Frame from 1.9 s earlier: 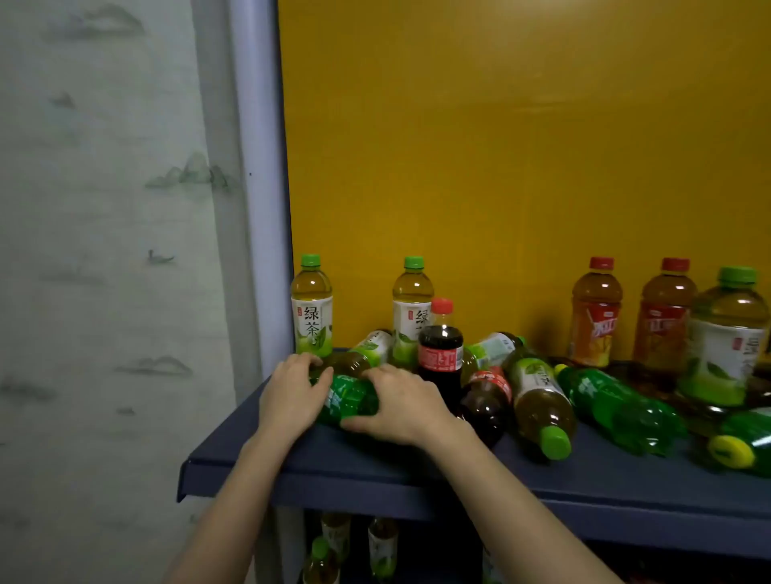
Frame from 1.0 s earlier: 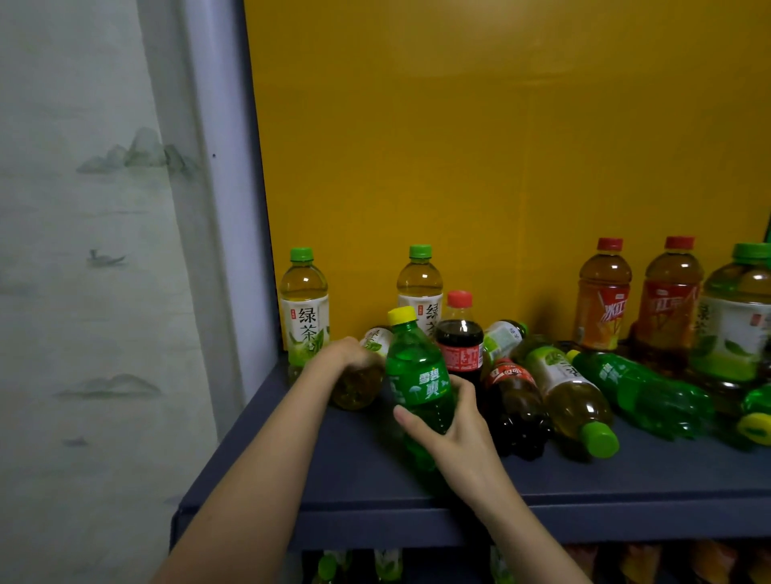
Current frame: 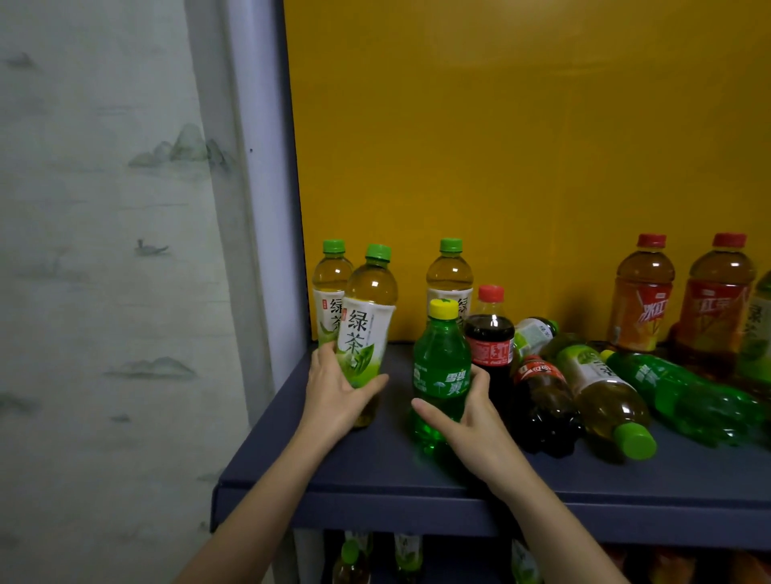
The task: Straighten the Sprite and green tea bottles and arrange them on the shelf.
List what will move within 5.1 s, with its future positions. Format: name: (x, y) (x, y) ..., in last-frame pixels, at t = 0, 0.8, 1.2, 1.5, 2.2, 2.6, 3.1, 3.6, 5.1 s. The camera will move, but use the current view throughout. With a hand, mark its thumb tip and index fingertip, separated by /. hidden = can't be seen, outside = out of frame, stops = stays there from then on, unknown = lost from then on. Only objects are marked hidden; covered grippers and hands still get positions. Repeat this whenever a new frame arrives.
small green Sprite bottle: (441, 376) (415, 365) stops
green tea bottle: (364, 335) (340, 329) stops
small cola bottle: (542, 401) (542, 401) (542, 401) (550, 396) (559, 381) (550, 372) (497, 368) stops
green tea bottle: (599, 393) (599, 393) (599, 393) (604, 391) (634, 364) (632, 332) (639, 346) stops
green tea bottle: (531, 335) (531, 335) (531, 335) (531, 335) (531, 335) (531, 335) (531, 335) (531, 335) (555, 352)
left hand: (385, 375)/(346, 340) (342, 384)/(316, 349) (555, 393)/(541, 382) (575, 377)/(524, 383) (590, 383)/(533, 371) (587, 402)/(535, 363) (529, 398)/(484, 358) (571, 389)/(579, 366) (564, 365)/(532, 357)
right hand: (412, 401)/(447, 359) (462, 406)/(459, 378) (621, 381)/(632, 368) (600, 450)/(621, 371) (659, 382)/(651, 343) (666, 266)/(657, 246) (646, 254)/(628, 249) (721, 260)/(687, 254) (667, 402)/(691, 366)

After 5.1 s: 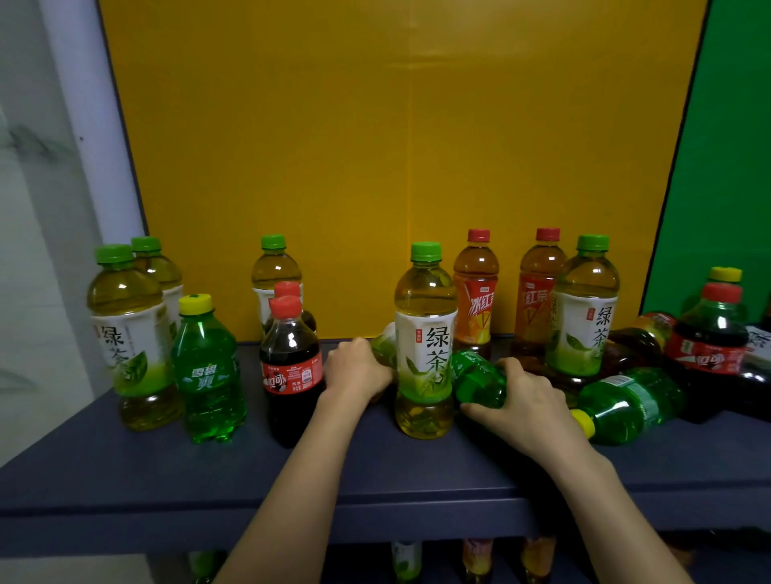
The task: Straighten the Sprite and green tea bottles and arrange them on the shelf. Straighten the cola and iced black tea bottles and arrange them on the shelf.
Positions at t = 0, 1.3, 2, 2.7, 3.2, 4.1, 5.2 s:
green tea bottle: (382, 349) (371, 327) (363, 331) stops
small green Sprite bottle: (478, 379) (479, 361) (483, 363) (484, 355) stops
small green Sprite bottle: (629, 405) (629, 405) (629, 405) (629, 405) (647, 407) (661, 394) (559, 358)
left hand: (386, 362)/(364, 355) (387, 338)/(350, 337) (389, 368)/(348, 343) (474, 430)/(478, 423) (656, 428)/(595, 370) (723, 440)/(620, 371) (600, 378)/(539, 324)
right hand: (457, 395)/(493, 358) (463, 370)/(499, 359) (455, 388)/(501, 342) (595, 420)/(573, 386) (758, 364)/outside outside outside

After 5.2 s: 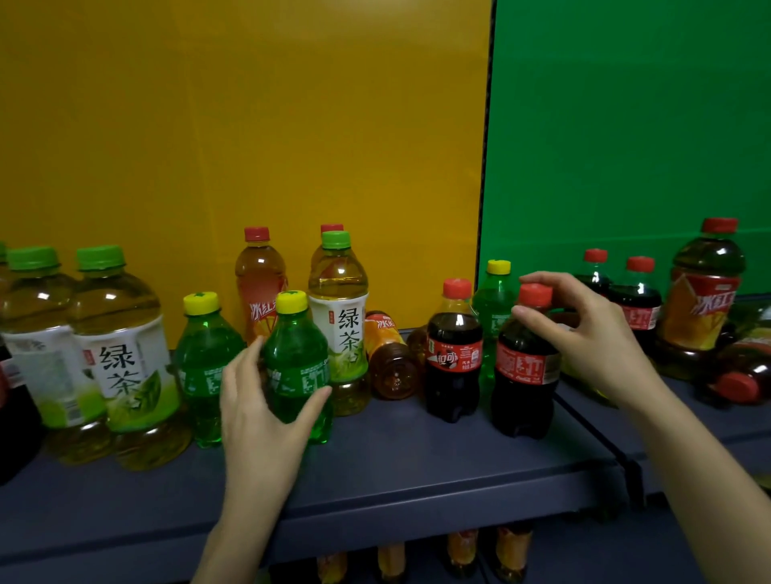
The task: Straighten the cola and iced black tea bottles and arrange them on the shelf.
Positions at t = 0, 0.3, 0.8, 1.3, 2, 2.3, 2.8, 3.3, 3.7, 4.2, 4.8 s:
small green Sprite bottle: (296, 367) (282, 376) stops
iced black tea bottle: (388, 354) (388, 354) (395, 341) (383, 355) (388, 348) (394, 320) (397, 294) (401, 292) (393, 296) (396, 281) (396, 281)
iced black tea bottle: (419, 344) (419, 344) (419, 344) (419, 344) (464, 332) (471, 313) (479, 282) (476, 282) (472, 282) (468, 271) (468, 271)
left hand: (326, 388)/(262, 333) (392, 368)/(396, 345) (410, 334)/(399, 324) (396, 323)/(374, 311) (402, 324)/(368, 311) (411, 311)/(375, 298) (415, 300)/(364, 265) (416, 307)/(373, 272) (412, 307)/(367, 273) (443, 325)/(448, 321) (663, 346)/(658, 351)
right hand: (514, 309)/(515, 280) (570, 268)/(543, 270) (521, 294)/(512, 295) (489, 318)/(477, 311) (504, 318)/(500, 316) (513, 292)/(495, 276) (499, 249)/(481, 241) (467, 236)/(448, 218) (482, 229)/(467, 215) (658, 250)/(647, 246) outside

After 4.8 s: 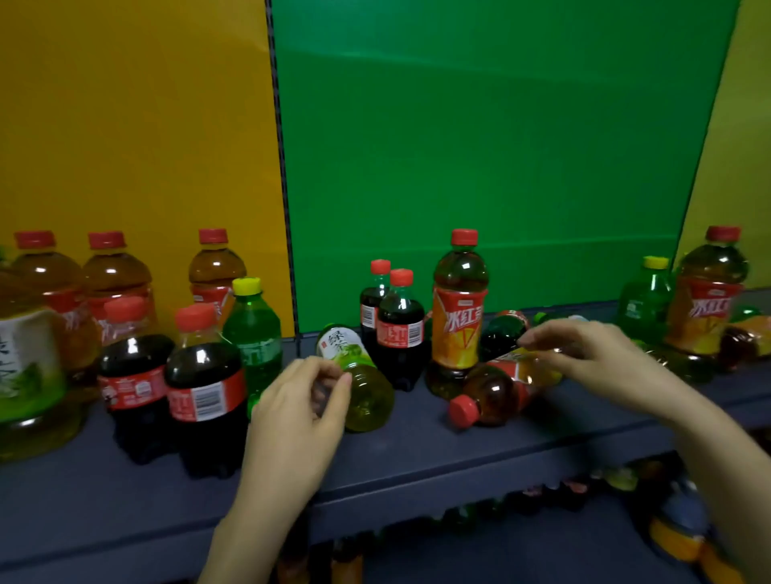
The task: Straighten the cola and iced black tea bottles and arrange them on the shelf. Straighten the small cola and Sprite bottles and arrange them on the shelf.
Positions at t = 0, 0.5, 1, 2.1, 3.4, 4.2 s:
green tea bottle: (354, 376) (350, 380) (332, 338) (318, 331) (263, 346) (263, 346)
iced black tea bottle: (512, 385) (499, 389) (519, 371) (504, 333) stops
small cola bottle: (504, 334) (504, 334) (504, 334) (504, 334) (504, 334) (451, 328)
left hand: (350, 373)/(347, 379) (381, 350)/(336, 357) (362, 331)/(319, 321) (359, 353)/(314, 328) (527, 307)/(517, 301) (453, 320)/(431, 311)
right hand: (536, 357)/(514, 343) (518, 406)/(477, 352) (526, 409)/(505, 347) (500, 349)/(496, 307) (559, 308)/(545, 308) (513, 315)/(531, 325)

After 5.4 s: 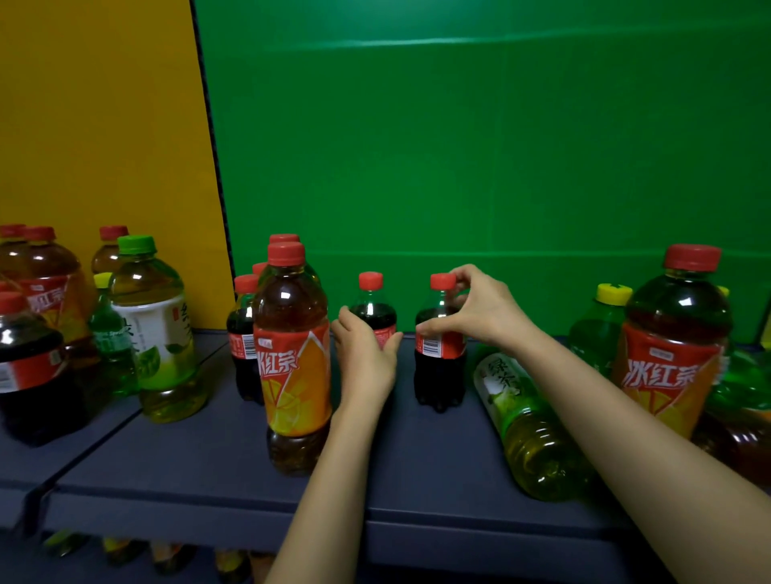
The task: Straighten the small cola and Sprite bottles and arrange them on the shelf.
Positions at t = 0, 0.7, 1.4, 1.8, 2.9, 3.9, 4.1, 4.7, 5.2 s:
green tea bottle: (526, 421) (526, 421) (528, 420) (537, 422) (522, 356) (531, 340) stops
iced black tea bottle: (735, 443) (735, 443) outside outside outside (730, 369) stops
small green Sprite bottle: (740, 383) (740, 383) (740, 383) (740, 383) (740, 383) (740, 383) (740, 383) (745, 375) (731, 357)
left hand: (398, 331)/(346, 304) (409, 367)/(380, 337) (581, 388)/(502, 412) (585, 407)/(543, 423) (563, 397)/(514, 345) (558, 405)/(528, 372) outside (757, 383)/(716, 347) (765, 368)/(699, 349)
right hand: (415, 327)/(442, 278) (489, 342)/(482, 322) outside outside outside outside outside outside outside

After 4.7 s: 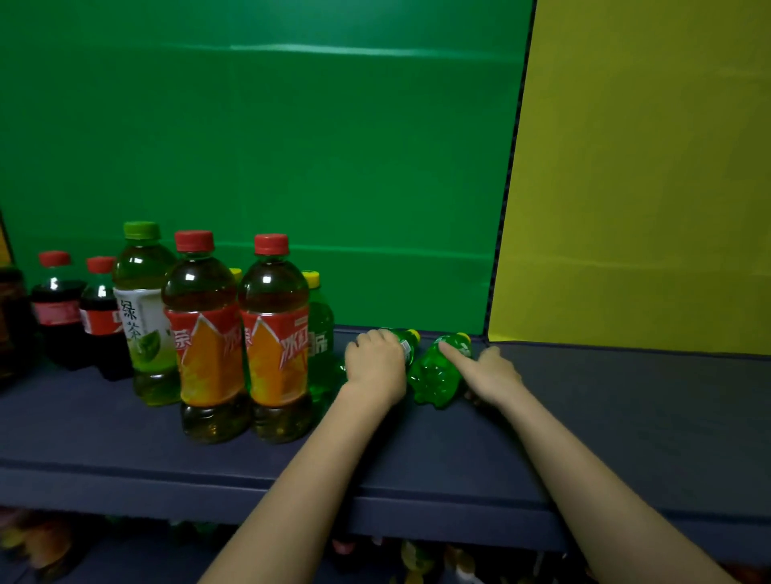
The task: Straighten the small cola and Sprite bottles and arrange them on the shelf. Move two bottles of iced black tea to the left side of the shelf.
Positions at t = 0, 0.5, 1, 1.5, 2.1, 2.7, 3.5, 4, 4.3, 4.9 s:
iced black tea bottle: (276, 338) (276, 338) (276, 338) (276, 338) (276, 338) (287, 340) (114, 391) outside outside outside
small green Sprite bottle: (388, 354) (387, 339) (395, 334) (396, 331) (396, 331) (396, 331) hidden hidden hidden hidden
small green Sprite bottle: (440, 370) (439, 368) (465, 335) (448, 337) (448, 337) (448, 337) hidden hidden hidden hidden
iced black tea bottle: (206, 337) (206, 337) (206, 337) (206, 337) (206, 337) (208, 336) outside hidden hidden hidden
left hand: (388, 360)/(376, 330) (407, 348)/(368, 332) (422, 347)/(383, 321) (405, 354)/(366, 308) (187, 344)/(160, 309) (241, 364)/(211, 331) outside unknown
right hand: (435, 338)/(484, 353) (431, 347)/(434, 367) (439, 348)/(474, 331) (443, 356)/(491, 312) (280, 368)/(315, 312) (242, 374)/(299, 340) (40, 461)/(118, 395) outside unknown

